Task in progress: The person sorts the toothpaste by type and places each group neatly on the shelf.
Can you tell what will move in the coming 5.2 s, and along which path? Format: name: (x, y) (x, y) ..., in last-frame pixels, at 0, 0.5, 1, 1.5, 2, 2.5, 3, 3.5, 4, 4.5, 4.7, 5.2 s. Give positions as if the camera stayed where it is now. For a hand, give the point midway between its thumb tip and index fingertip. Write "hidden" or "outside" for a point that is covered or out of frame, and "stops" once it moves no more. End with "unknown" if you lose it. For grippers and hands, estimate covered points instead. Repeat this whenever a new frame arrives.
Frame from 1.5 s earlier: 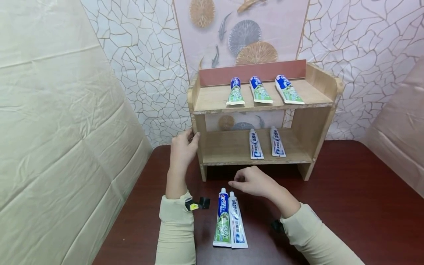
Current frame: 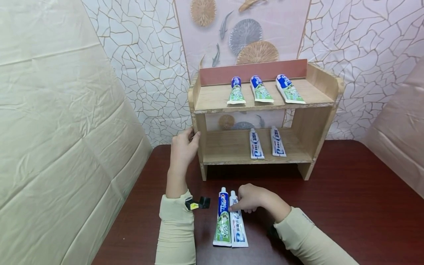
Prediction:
white toothpaste tube: (237, 220) (239, 220) (240, 220) (249, 213) (250, 211) (249, 202) (246, 196) (245, 191) (243, 181) (242, 174) (242, 172) (241, 168)
right hand: (239, 209) (241, 208) (241, 209) (244, 206) (246, 206) (245, 198) (244, 192) (244, 186) (243, 177) (241, 171) (241, 169) (241, 165)

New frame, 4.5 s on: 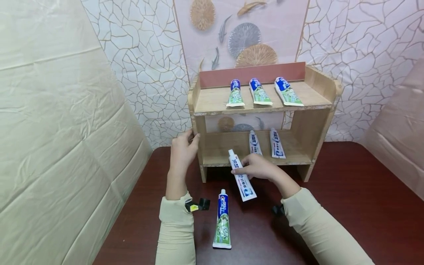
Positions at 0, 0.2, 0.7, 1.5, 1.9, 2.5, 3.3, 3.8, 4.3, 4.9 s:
white toothpaste tube: (241, 176) (241, 174) (240, 170) (239, 163) (239, 156) (237, 147) (235, 144) (234, 151) stops
right hand: (241, 172) (241, 170) (240, 167) (239, 161) (239, 154) (238, 143) (236, 139) (238, 146) stops

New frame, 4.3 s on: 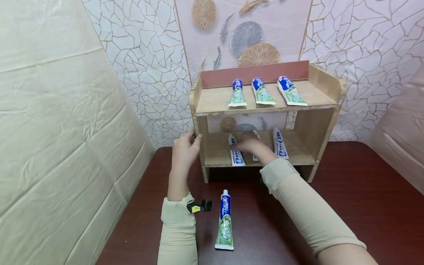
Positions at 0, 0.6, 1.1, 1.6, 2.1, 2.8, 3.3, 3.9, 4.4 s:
right hand: (238, 148) (238, 147) (241, 149) (240, 149) (240, 150) (238, 153) (239, 152) (239, 158) (238, 163)

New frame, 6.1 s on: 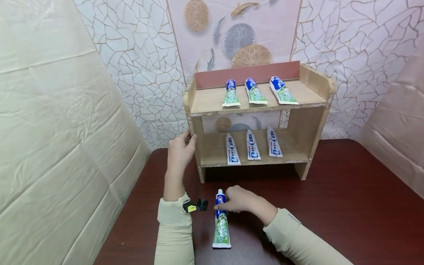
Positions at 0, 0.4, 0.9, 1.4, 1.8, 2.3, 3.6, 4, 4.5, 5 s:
blue and green toothpaste tube: (221, 220) (222, 220) (225, 221) (231, 218) (232, 218) (231, 216) (228, 199) (227, 189) (225, 175) (225, 162)
right hand: (226, 209) (226, 210) (228, 210) (231, 209) (231, 209) (229, 208) (231, 191) (231, 182) (227, 168) (228, 156)

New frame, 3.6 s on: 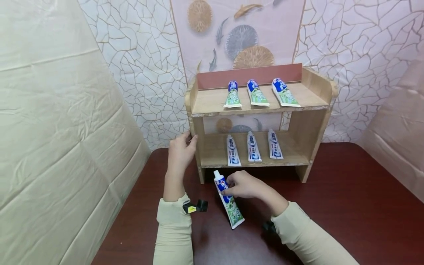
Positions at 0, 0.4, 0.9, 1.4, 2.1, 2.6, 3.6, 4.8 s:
blue and green toothpaste tube: (229, 200) (227, 190) (226, 176) (226, 163) (222, 155) (219, 150) (214, 131) (205, 97)
right hand: (231, 192) (231, 183) (228, 169) (229, 157) (225, 149) (221, 144) (217, 124) (207, 89)

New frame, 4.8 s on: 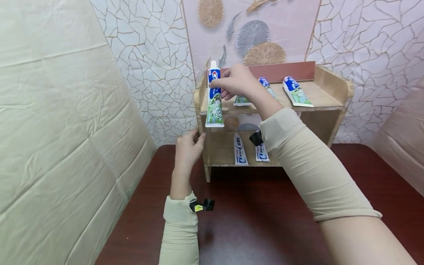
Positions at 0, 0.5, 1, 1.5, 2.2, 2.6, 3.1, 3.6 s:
blue and green toothpaste tube: (215, 95) (215, 92) (212, 85) (213, 95) stops
right hand: (217, 87) (217, 84) (217, 79) (218, 89) (221, 87) (222, 87) (235, 84) (263, 93)

